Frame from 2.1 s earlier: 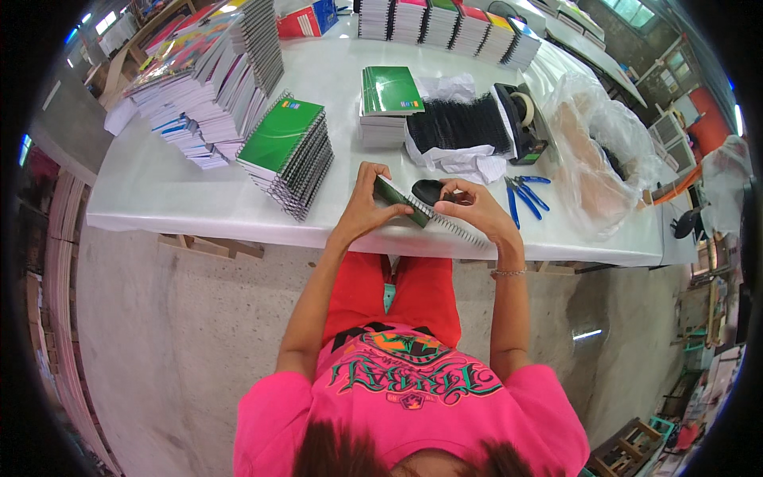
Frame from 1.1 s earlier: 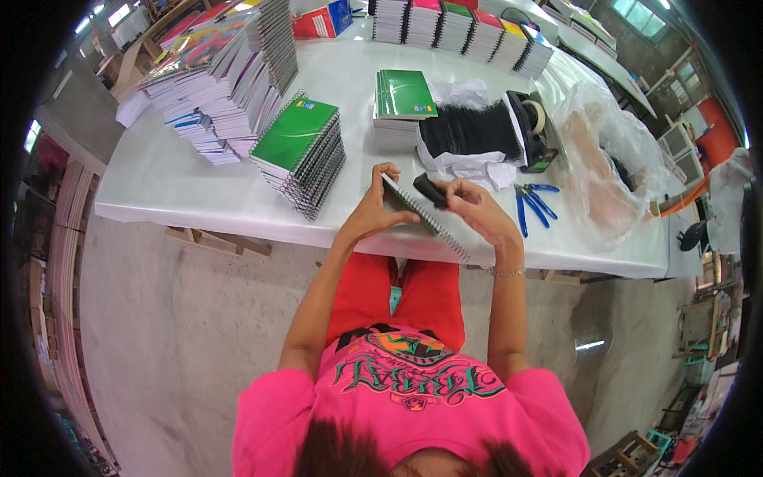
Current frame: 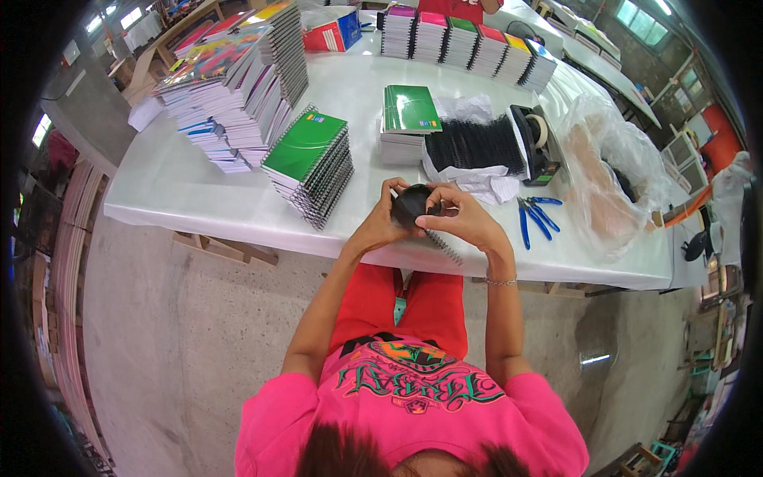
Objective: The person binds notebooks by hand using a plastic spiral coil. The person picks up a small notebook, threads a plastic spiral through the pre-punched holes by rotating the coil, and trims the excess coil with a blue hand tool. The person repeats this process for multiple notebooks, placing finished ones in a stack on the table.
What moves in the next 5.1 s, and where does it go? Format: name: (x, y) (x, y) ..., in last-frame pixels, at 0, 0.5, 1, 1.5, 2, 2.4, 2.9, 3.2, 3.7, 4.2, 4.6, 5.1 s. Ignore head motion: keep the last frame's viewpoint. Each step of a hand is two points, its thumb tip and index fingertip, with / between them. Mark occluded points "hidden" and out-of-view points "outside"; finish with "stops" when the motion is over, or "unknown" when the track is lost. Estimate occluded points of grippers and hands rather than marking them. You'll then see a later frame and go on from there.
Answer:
small green notebook: (405, 213) (427, 209) (428, 210) (429, 210) (425, 209) (423, 208) (431, 205) (430, 206) (428, 202) (297, 123) (299, 141) (299, 141)
black rubber pad: (414, 203) (465, 196) stops
blue-handled cutters: (529, 219) (529, 219) (529, 215) (540, 216) (443, 222) (441, 220) (415, 229) (410, 232) (425, 241) (528, 220) stops
black spiral coil: (430, 233) (429, 196) (429, 196) (429, 193) (427, 195) (426, 194) (430, 194) (428, 194) (428, 192) (286, 99) (284, 124) (295, 118)
left hand: (426, 235)/(403, 181) (413, 207)/(399, 185) (407, 201)/(402, 192) (406, 205)/(404, 193) (409, 205)/(403, 200) (408, 207)/(402, 200) (402, 208)/(405, 197) (397, 211)/(404, 198) (399, 211)/(404, 196) (274, 124)/(265, 118) (268, 144)/(265, 143) (314, 132)/(277, 102)
right hand: (421, 220)/(432, 211) (466, 225)/(473, 204) (515, 226)/(540, 208) (532, 222)/(548, 211) (448, 223)/(443, 208) (444, 220)/(440, 206) (409, 253)/(429, 215) (408, 254)/(424, 218) (442, 235)/(407, 237) (517, 230)/(535, 214) stops

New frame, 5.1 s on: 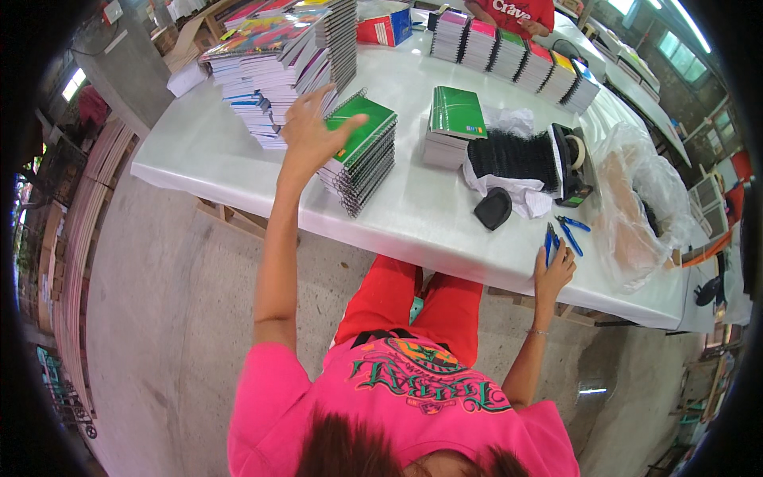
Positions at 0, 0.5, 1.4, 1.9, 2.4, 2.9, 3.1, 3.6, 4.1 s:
small green notebook: (458, 112) (458, 112) (445, 141) (432, 212) stops
black spiral coil: hidden hidden hidden hidden hidden hidden (502, 136) (517, 125) (503, 226)
left hand: (360, 122)/(325, 87) (392, 142)/(365, 90) (433, 150)/(425, 131) (416, 207)/(431, 193) (467, 234)/(445, 205) (469, 233)/(444, 209) (469, 233)/(446, 208) (467, 228)/(445, 208) (464, 227)/(445, 208)
right hand: (542, 249)/(562, 238) (522, 180)/(528, 169) (457, 162)/(459, 146) (499, 141)/(507, 139) (471, 153)/(477, 141) (482, 143)/(485, 136) (495, 138)/(494, 134) (523, 143)/(522, 130) (490, 221)/(485, 206)

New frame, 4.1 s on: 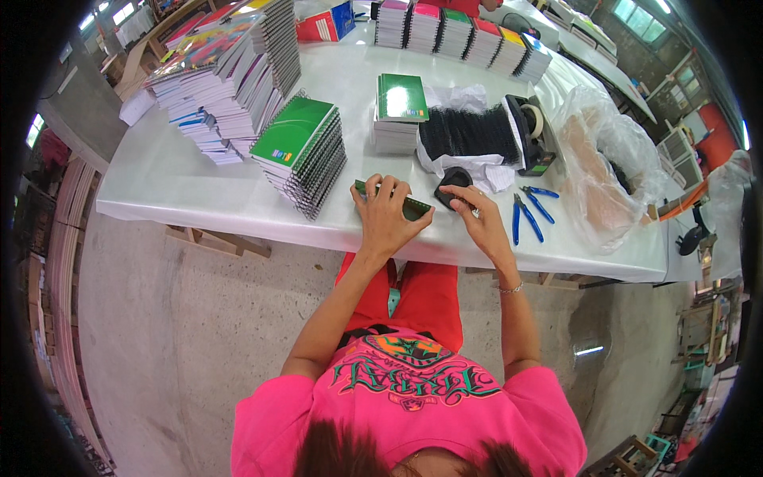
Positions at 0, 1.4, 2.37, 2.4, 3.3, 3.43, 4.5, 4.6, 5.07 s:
small green notebook: (393, 200) (392, 203) (402, 205) (402, 205) (407, 208) stops
black rubber pad: (453, 186) (453, 186) (454, 189) (454, 189) (455, 217) (444, 211) (429, 215) (427, 208) (422, 195)
black spiral coil: (467, 205) (464, 212) (460, 227) (460, 227) (448, 237) (450, 237) (429, 231) (432, 228) (424, 217)
left hand: (427, 212)/(406, 195) (423, 209)/(404, 192) (400, 201)/(378, 180) (401, 202)/(379, 179) (418, 220)/(392, 176) (417, 221)/(391, 176) (418, 228)/(387, 162) (418, 229)/(389, 165) (418, 231)/(392, 167)
right hand: (453, 203)/(446, 188) (432, 203)/(435, 199) (455, 219)/(459, 192) (455, 219)/(460, 193) (477, 217)/(474, 225) (459, 214)/(463, 219) (449, 226)/(452, 223) (448, 225)/(450, 221) (437, 212)/(442, 213)

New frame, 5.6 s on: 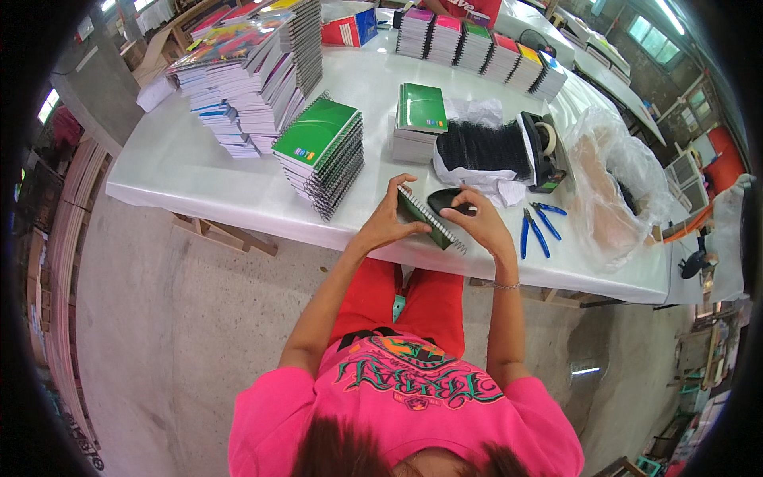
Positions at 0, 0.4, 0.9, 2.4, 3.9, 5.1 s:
small green notebook: (424, 218) (439, 211) (436, 212) (435, 204) (317, 129) (317, 128)
black rubber pad: (448, 203) (525, 210) stops
blue-handled cutters: (532, 231) (532, 231) (535, 220) (418, 229) (487, 219) (494, 222)
black spiral coil: (434, 218) (442, 199) (446, 203) (439, 191) hidden hidden
left hand: (431, 232)/(411, 178) (418, 200)/(410, 185) (421, 204)/(417, 193) (404, 208)/(415, 193) (355, 90)/(374, 100) (393, 100)/(415, 82)
right hand: (445, 214)/(454, 210) (503, 225)/(527, 211) (510, 233)/(531, 212) (416, 247)/(426, 216) (486, 227)/(493, 210) (441, 114)/(442, 113)

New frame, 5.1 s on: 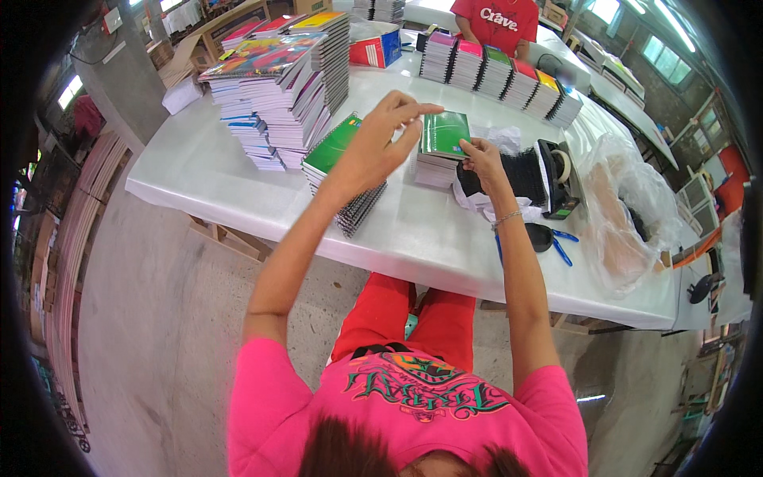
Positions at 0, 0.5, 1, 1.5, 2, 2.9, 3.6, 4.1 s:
small green notebook: (446, 135) (442, 177) (423, 230) stops
black spiral coil: hidden hidden hidden hidden (502, 139) (485, 243) (476, 234) (473, 234)
left hand: (417, 127)/(438, 111) (423, 174)/(419, 162) (414, 235)/(431, 222) (455, 245)/(434, 226) (455, 241)/(438, 224) (450, 239)/(439, 227) (449, 236)/(437, 224) (442, 230)/(436, 223)
right hand: (460, 140)/(461, 139) (461, 192)/(457, 179) (461, 173)/(473, 159) (471, 170)/(477, 160) (507, 153)/(506, 141) (471, 236)/(467, 228) (462, 235)/(463, 229) (458, 229)/(460, 224)

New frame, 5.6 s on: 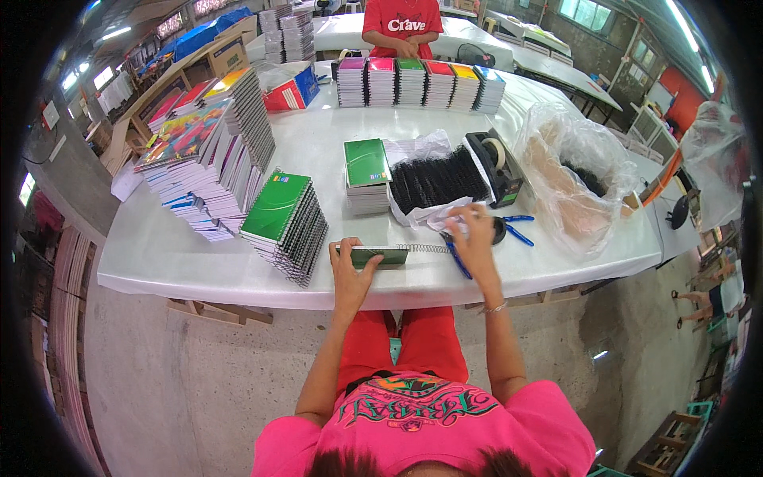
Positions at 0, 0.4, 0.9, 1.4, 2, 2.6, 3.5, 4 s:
small green notebook: (377, 256) (386, 257) (390, 259) (391, 261) (388, 261) (389, 261) (400, 260) (392, 260)
black rubber pad: (495, 230) (484, 232) (455, 241) (425, 257) (416, 249) (413, 250) (412, 236) (402, 248)
black spiral coil: (423, 248) (440, 266) (441, 278) (425, 278) (421, 277) (419, 274) (425, 255) (416, 264)
left hand: (380, 258)/(359, 244) (388, 258)/(370, 238) (397, 263)/(375, 240) (397, 268)/(375, 238) (398, 273)/(364, 221) (400, 272)/(368, 222) (383, 253)/(375, 235) (380, 254)/(375, 235)
right hand: (447, 228)/(452, 217) (478, 244)/(488, 223) (476, 244)/(473, 247) (438, 269)/(442, 267) (430, 259)/(437, 257) (424, 251)/(427, 250) (436, 225)/(425, 232) (420, 249)/(423, 251)

